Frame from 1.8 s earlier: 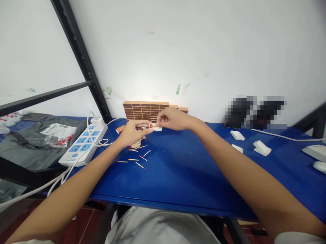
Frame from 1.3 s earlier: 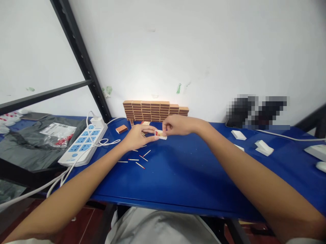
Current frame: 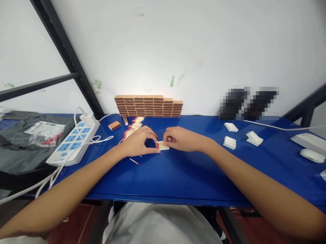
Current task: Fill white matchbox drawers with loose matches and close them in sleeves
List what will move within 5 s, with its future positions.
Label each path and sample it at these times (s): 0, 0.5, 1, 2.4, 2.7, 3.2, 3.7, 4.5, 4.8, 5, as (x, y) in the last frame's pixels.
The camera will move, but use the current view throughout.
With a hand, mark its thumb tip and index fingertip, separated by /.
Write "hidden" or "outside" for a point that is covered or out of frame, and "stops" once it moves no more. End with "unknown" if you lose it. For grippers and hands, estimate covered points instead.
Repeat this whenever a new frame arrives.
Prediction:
white matchbox drawer with matches: (162, 146) (163, 146) (163, 146) (146, 126) (146, 128) (149, 131) (145, 129) (145, 129) (142, 126) (140, 123)
red-tipped match: hidden hidden hidden (136, 155) (143, 138) hidden hidden hidden hidden hidden
small bunch of red-tipped matches: (134, 161) (134, 161) (134, 161) (134, 161) (134, 161) (134, 161) (129, 159) (126, 159) (114, 160) (111, 158)
left hand: (160, 154)/(158, 145) (161, 154)/(160, 145) (161, 154)/(160, 145) (145, 132)/(142, 126) (145, 134)/(144, 128) (147, 137)/(147, 131) (144, 134)/(142, 129) (144, 134)/(142, 129) (141, 131)/(139, 127) (138, 127)/(136, 123)
right hand: (167, 143)/(168, 146) (166, 143)/(167, 145) (163, 142)/(163, 144) (136, 155)/(141, 154) (145, 139)/(148, 140) (149, 131)/(150, 132) (135, 160)/(131, 165) (128, 156)/(131, 157) (118, 157)/(120, 158) (115, 157)/(116, 154)

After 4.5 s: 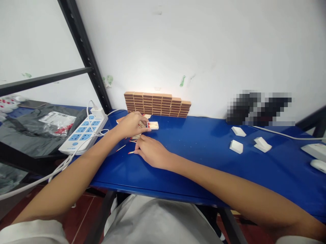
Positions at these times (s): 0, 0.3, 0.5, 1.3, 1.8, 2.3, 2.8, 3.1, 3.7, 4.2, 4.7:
white matchbox drawer with matches: (153, 125) (150, 122) (148, 119) (150, 124) (156, 127) (148, 119) stops
small bunch of red-tipped matches: (133, 152) (122, 153) (119, 151) (149, 131) hidden hidden hidden hidden hidden hidden hidden
left hand: (151, 131)/(149, 126) (148, 127)/(146, 123) (146, 123)/(144, 120) (148, 128)/(147, 124) (154, 133)/(152, 128) (146, 124)/(144, 121) stops
right hand: (135, 150)/(138, 152) (125, 151)/(127, 151) (122, 150)/(123, 147) (151, 131)/(152, 132) (159, 127)/(158, 128) (145, 139)/(145, 139) (134, 143)/(136, 143) (141, 139)/(141, 140) (137, 140)/(138, 141) (136, 139)/(138, 142) (135, 142)/(137, 140)

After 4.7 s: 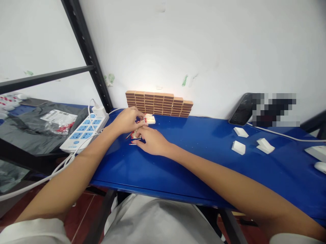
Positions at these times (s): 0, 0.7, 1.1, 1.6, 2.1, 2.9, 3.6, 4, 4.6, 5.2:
white matchbox drawer with matches: (150, 120) (150, 121) (150, 121) (151, 124) (154, 126) (158, 135) stops
small bunch of red-tipped matches: (133, 143) (135, 145) (135, 145) (153, 122) hidden hidden hidden hidden hidden hidden
left hand: (147, 124)/(145, 121) (149, 125)/(145, 122) (149, 126)/(145, 122) (149, 128)/(147, 123) (152, 130)/(151, 126) (156, 139)/(156, 133) (156, 134)/(157, 136) (159, 136)/(158, 137) (155, 131)/(156, 129) (157, 132)/(157, 129)
right hand: (136, 141)/(138, 140) (137, 144)/(139, 145) (137, 144)/(140, 144) (157, 123)/(157, 124) (157, 123)/(156, 124) (162, 132)/(161, 133) (161, 132)/(161, 133) (159, 134)/(161, 134) (159, 132)/(161, 133) (158, 131)/(161, 132)

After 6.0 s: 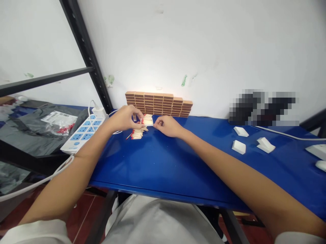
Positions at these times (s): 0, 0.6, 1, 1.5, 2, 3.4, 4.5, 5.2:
white matchbox drawer with matches: (147, 122) (141, 117) (147, 123) (162, 139) (165, 142) (166, 143) stops
small bunch of red-tipped matches: hidden (146, 125) (158, 128) (178, 139) (179, 139) (176, 140) stops
left hand: (144, 127)/(143, 122) (138, 121)/(136, 118) (144, 127)/(142, 123) (159, 143)/(158, 139) (162, 148)/(164, 139) (164, 150)/(161, 143) stops
right hand: (154, 126)/(156, 128) (146, 130)/(148, 130) (162, 130)/(164, 132) (185, 141)/(184, 138) (187, 138)/(187, 139) (182, 139)/(182, 142) (179, 140)/(180, 141) (180, 141)/(180, 144)

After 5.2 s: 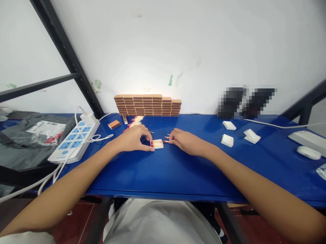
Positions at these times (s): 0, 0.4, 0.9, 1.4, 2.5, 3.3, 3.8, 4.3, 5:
left hand: (155, 151)/(152, 144) (156, 151)/(153, 145) (158, 153)/(159, 141) (158, 154)/(159, 143) (158, 154)/(155, 146) stops
right hand: (170, 140)/(171, 144) (168, 137)/(169, 141) (171, 135)/(170, 135) (171, 136)/(171, 139) (164, 144)/(165, 145) (164, 145)/(165, 147) (163, 144)/(164, 145) (171, 136)/(173, 135) (164, 134)/(161, 135)

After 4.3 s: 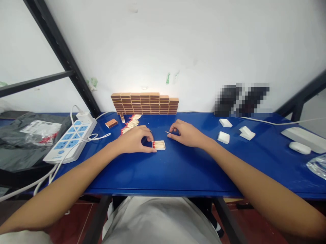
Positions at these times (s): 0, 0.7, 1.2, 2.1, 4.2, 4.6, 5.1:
white matchbox drawer with matches: (159, 145) (159, 144) (157, 143) (158, 144) (159, 142) (158, 138) (159, 136)
left hand: (157, 152)/(153, 144) (157, 151)/(153, 144) (156, 150)/(150, 143) (157, 143)/(154, 142) (157, 147)/(156, 141) (156, 144)/(155, 137) (151, 129)/(150, 124)
right hand: (169, 134)/(171, 133) (161, 132)/(158, 133) (158, 143)/(159, 144) (161, 144)/(160, 142) (214, 119)/(221, 119) (164, 146)/(161, 132) (163, 143)/(162, 136)

